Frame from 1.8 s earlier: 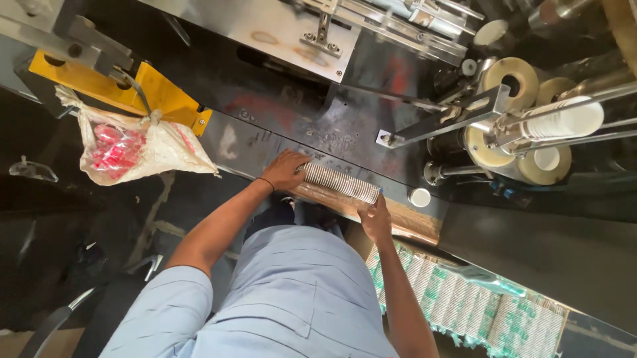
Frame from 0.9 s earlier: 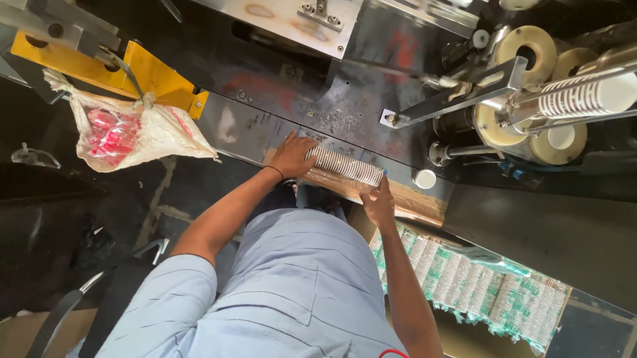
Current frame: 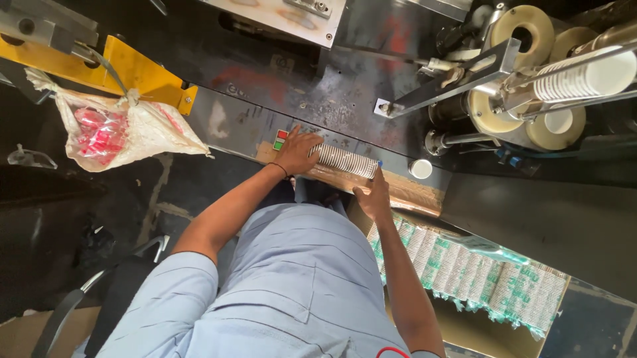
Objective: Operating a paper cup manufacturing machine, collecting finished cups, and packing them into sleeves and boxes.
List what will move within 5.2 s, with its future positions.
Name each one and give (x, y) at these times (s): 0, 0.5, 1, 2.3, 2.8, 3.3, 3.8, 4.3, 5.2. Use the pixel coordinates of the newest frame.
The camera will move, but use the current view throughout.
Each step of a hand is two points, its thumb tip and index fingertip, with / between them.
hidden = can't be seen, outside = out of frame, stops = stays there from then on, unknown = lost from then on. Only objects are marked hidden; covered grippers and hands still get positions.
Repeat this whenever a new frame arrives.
stack of patterned paper cups: (335, 159) (335, 158) (332, 157) (328, 155) (325, 154) (320, 153) stops
left hand: (317, 153)/(321, 140) (324, 156)/(325, 142) (326, 157)/(327, 143) (336, 160)/(339, 148) (340, 162)/(340, 149) (339, 161)/(342, 150) (343, 163)/(346, 152) (349, 166)/(350, 154) (352, 170)/(361, 161)
right hand: (354, 188)/(381, 162) (352, 191)/(379, 163) (351, 191)/(377, 161) (349, 193)/(371, 164) (348, 194)/(368, 162) (346, 192)/(364, 161) (344, 193)/(361, 161) (344, 193)/(359, 160) (362, 205)/(376, 188)

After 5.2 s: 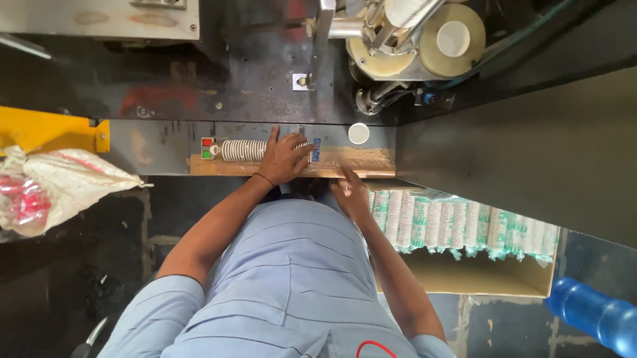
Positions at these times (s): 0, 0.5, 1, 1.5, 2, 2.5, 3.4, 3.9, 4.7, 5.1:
stack of patterned paper cups: (266, 151) (273, 149) (274, 157) (274, 150) (274, 150) (274, 150) (274, 150) (279, 135) (271, 135) (286, 143)
clear plastic sleeve with green print: hidden hidden hidden (461, 213) (504, 278) (344, 235) (280, 210) (276, 186) (269, 145) (282, 150)
left hand: (308, 157)/(314, 145) (311, 165)/(321, 142) (252, 170)/(255, 145) (437, 214)/(450, 210) (427, 231)/(448, 214) (335, 228)/(334, 216) (272, 174)/(280, 169) (252, 141)/(251, 124) (270, 129)/(270, 118) (280, 109)/(286, 113)
right hand: (334, 186)/(344, 165) (355, 205)/(361, 195) (427, 191)/(429, 196) (454, 232)/(458, 229) (470, 286)/(478, 282) (355, 238)/(353, 232) (267, 198)/(265, 186) (318, 151)/(309, 122) (289, 139)/(284, 118) (316, 126)/(313, 126)

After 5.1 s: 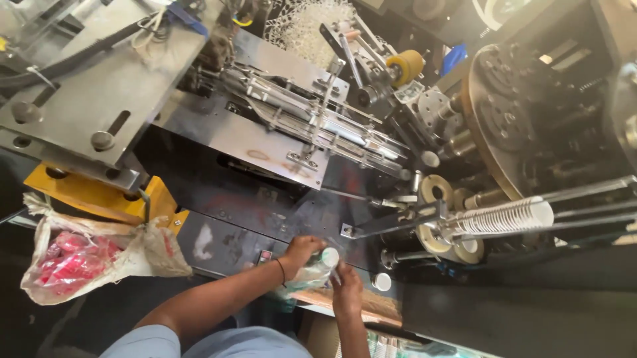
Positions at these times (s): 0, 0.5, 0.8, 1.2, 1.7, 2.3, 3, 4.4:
stack of patterned paper cups: (315, 268) (315, 271) (379, 269) (347, 316) outside outside (304, 352) outside
clear plastic sleeve with green print: (309, 273) (313, 273) (374, 269) (351, 304) outside outside (305, 349) outside
left hand: (324, 242)/(325, 246) (329, 244)/(330, 245) (343, 300)/(351, 280) (327, 354)/(334, 319) outside outside (280, 317)/(287, 320) (317, 353)/(320, 334)
right hand: (344, 265)/(341, 265) (344, 265)/(341, 265) (374, 292)/(371, 288) (350, 333)/(351, 328) outside outside (268, 336)/(276, 330) outside

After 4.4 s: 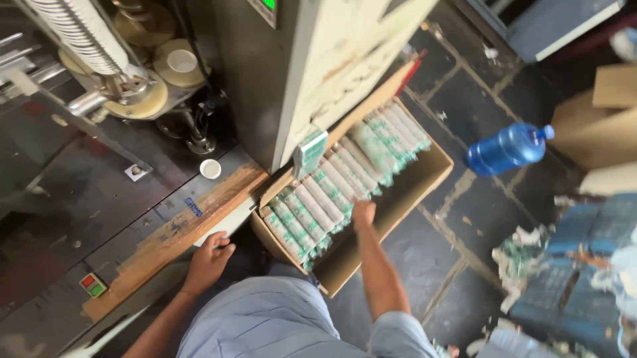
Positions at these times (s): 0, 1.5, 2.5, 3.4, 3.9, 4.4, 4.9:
stack of patterned paper cups: (85, 35) outside (148, 191) (142, 212) (128, 222) (130, 212) (127, 218)
left hand: (231, 246)/(224, 232) (11, 271)/outside (96, 281)/(78, 233) (105, 285)/(82, 238) (103, 268)/(75, 230) (80, 245)/(114, 236) (95, 243)/(117, 212)
right hand: (355, 209)/(355, 203) outside (123, 212)/(134, 162) (139, 224)/(145, 171) (128, 251)/(135, 197) (122, 238)/(119, 181) (135, 232)/(140, 184)

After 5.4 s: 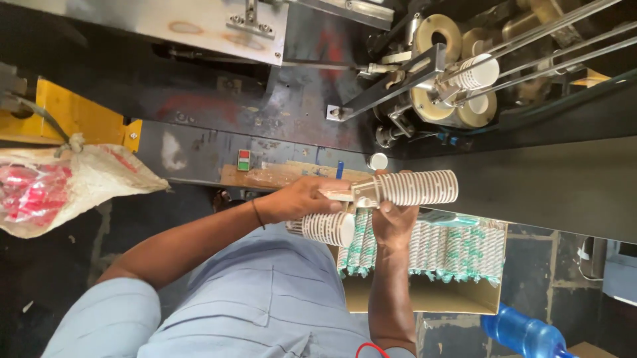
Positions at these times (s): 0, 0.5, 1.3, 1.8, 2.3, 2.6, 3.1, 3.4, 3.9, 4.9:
stack of patterned paper cups: (383, 199) (364, 187) (296, 172) (292, 167) (297, 166) (289, 164) stops
single white paper cup: (377, 161) (377, 161) (377, 161) (384, 165) (336, 170) hidden hidden hidden hidden hidden
single patterned paper cup: (340, 195) (338, 158) (264, 161) (255, 159) (265, 160) (308, 170) (339, 191) (339, 198) (332, 200) hidden
left hand: (338, 204)/(353, 192) (334, 161)/(334, 159) (263, 169)/(256, 150) (257, 168)/(251, 151) (267, 170)/(264, 154) (301, 183)/(302, 157) (321, 202)/(321, 174) (320, 194)/(326, 186) (316, 193)/(322, 184) (294, 131)/(300, 102)
right hand: (387, 205)/(400, 171) (372, 195)/(380, 176) (329, 183)/(333, 171) (363, 171)/(377, 162) (328, 178)/(326, 169) (333, 181)/(341, 163) (333, 206)/(345, 182) (328, 211)/(354, 202) (324, 212)/(337, 205) (444, 111)/(497, 100)

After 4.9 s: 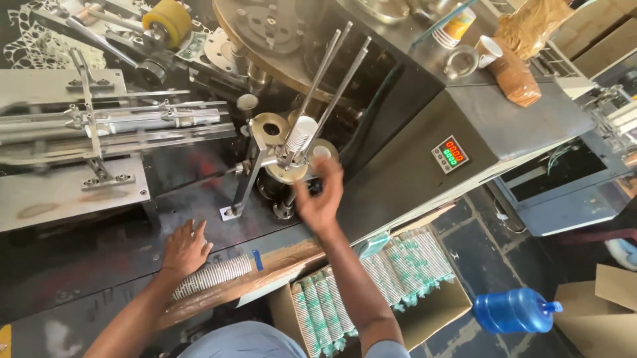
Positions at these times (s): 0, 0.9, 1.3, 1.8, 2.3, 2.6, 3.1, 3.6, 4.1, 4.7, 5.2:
short stack of paper cups: (301, 135) (309, 128) (403, 44) (262, 263) (254, 263) (255, 263) hidden hidden hidden hidden hidden
few nested paper cups: hidden hidden hidden hidden hidden hidden (283, 249) (286, 237) stops
clear plastic sleeve with green print: hidden hidden hidden hidden hidden hidden hidden hidden hidden (369, 275) (399, 261)
left hand: (207, 248)/(202, 222) (196, 292)/(190, 271) (192, 303)/(189, 276) (188, 298)/(192, 275) (249, 279)/(244, 255) (258, 274)/(253, 253) (254, 278)/(255, 253) (249, 281)/(258, 256) (204, 295)/(205, 271) (197, 338)/(200, 317) (382, 268)/(381, 262)
right hand: (293, 178)/(319, 156) (299, 144)/(316, 108) (374, 82)/(421, 35) (276, 259)/(279, 250) (259, 263)/(262, 255) (258, 264)/(263, 256) (283, 255)/(291, 240) (286, 248)/(282, 232) (334, 284)/(343, 286) (356, 293)/(364, 295) (439, 288)/(439, 291)

